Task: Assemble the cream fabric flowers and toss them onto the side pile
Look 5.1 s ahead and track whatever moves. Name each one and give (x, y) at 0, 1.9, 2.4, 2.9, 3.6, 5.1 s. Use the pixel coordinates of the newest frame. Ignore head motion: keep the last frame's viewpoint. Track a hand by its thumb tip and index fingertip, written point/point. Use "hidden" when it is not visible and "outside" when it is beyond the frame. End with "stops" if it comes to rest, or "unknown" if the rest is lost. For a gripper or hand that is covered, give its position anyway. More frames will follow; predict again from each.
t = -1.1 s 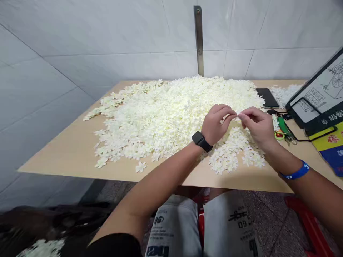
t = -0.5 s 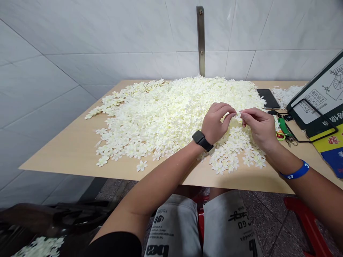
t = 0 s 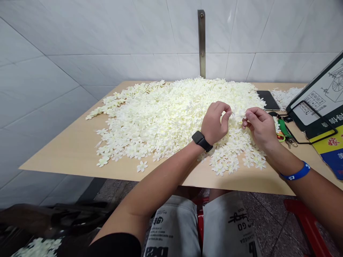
stack of cream fabric flowers: hidden (87, 119) (65, 119) (82, 107) hidden hidden
left hand: (231, 111)/(230, 116) (88, 121)/(91, 120) (70, 120)/(66, 117) (83, 107)/(93, 110) (229, 91)/(233, 86) (239, 106)/(250, 99)

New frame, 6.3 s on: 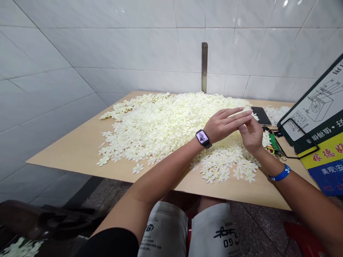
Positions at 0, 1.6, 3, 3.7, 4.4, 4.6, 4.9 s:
stack of cream fabric flowers: (248, 109) (253, 70) (274, 47) (271, 48) (250, 48) (247, 43) (251, 44)
left hand: (239, 125)/(252, 119) (259, 66)/(241, 86) outside/(241, 77) (289, 25)/(234, 84) (255, 50)/(256, 52) (256, 37)/(240, 54) (252, 23)/(228, 61)

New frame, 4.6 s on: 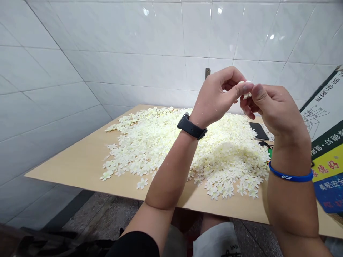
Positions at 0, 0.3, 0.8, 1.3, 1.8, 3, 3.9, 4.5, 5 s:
stack of cream fabric flowers: (249, 86) (252, 88) (247, 85) (255, 80) (248, 84) (236, 156) (227, 171) (227, 174) (224, 176)
cream fabric flower: hidden hidden (241, 97) (237, 87) (231, 98) hidden hidden hidden hidden
left hand: (255, 82)/(243, 92) (251, 74)/(234, 96) (253, 89)/(240, 96) (237, 91)/(242, 83) (234, 101)/(234, 94) (221, 154)/(223, 154) (216, 168)/(214, 173) (223, 178)/(226, 175) (219, 175)/(221, 178)
right hand: (250, 84)/(246, 111) (240, 89)/(247, 107) (244, 90)/(248, 90) (253, 85)/(253, 81) (244, 88)/(250, 90) (235, 156)/(236, 155) (225, 174)/(228, 172) (225, 177)/(227, 178) (223, 179)/(225, 179)

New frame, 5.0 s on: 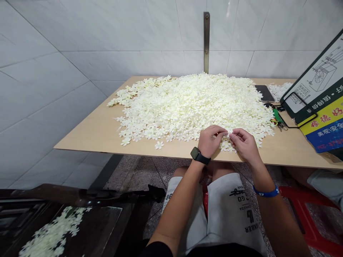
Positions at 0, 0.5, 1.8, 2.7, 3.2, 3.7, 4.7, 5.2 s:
left hand: (226, 132)/(227, 134) (222, 128)/(221, 132) (220, 126)/(219, 132) (226, 132)/(228, 135) (226, 133)/(227, 134) (219, 127)/(219, 132) (228, 134)/(229, 136) (227, 135)/(231, 137)

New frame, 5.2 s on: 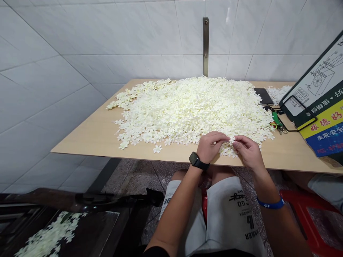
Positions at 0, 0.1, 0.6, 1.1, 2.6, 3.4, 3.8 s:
left hand: (226, 139)/(230, 141) (226, 139)/(230, 141) (227, 139)/(231, 142) (227, 139)/(231, 142) (232, 143)/(231, 139) (221, 134)/(222, 130) (222, 131)/(219, 135)

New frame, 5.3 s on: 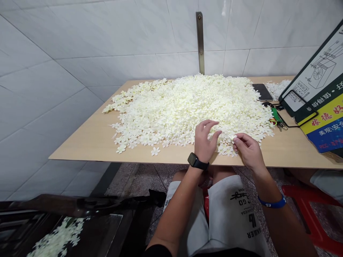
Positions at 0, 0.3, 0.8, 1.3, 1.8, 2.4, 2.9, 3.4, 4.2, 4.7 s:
left hand: (221, 132)/(220, 126) (230, 141)/(231, 140) (227, 139)/(228, 140) (228, 140)/(229, 142) (228, 139)/(228, 141) (226, 137)/(225, 140) (233, 142)/(231, 138) (221, 133)/(222, 134) (221, 131)/(220, 130) (221, 135)/(223, 132)

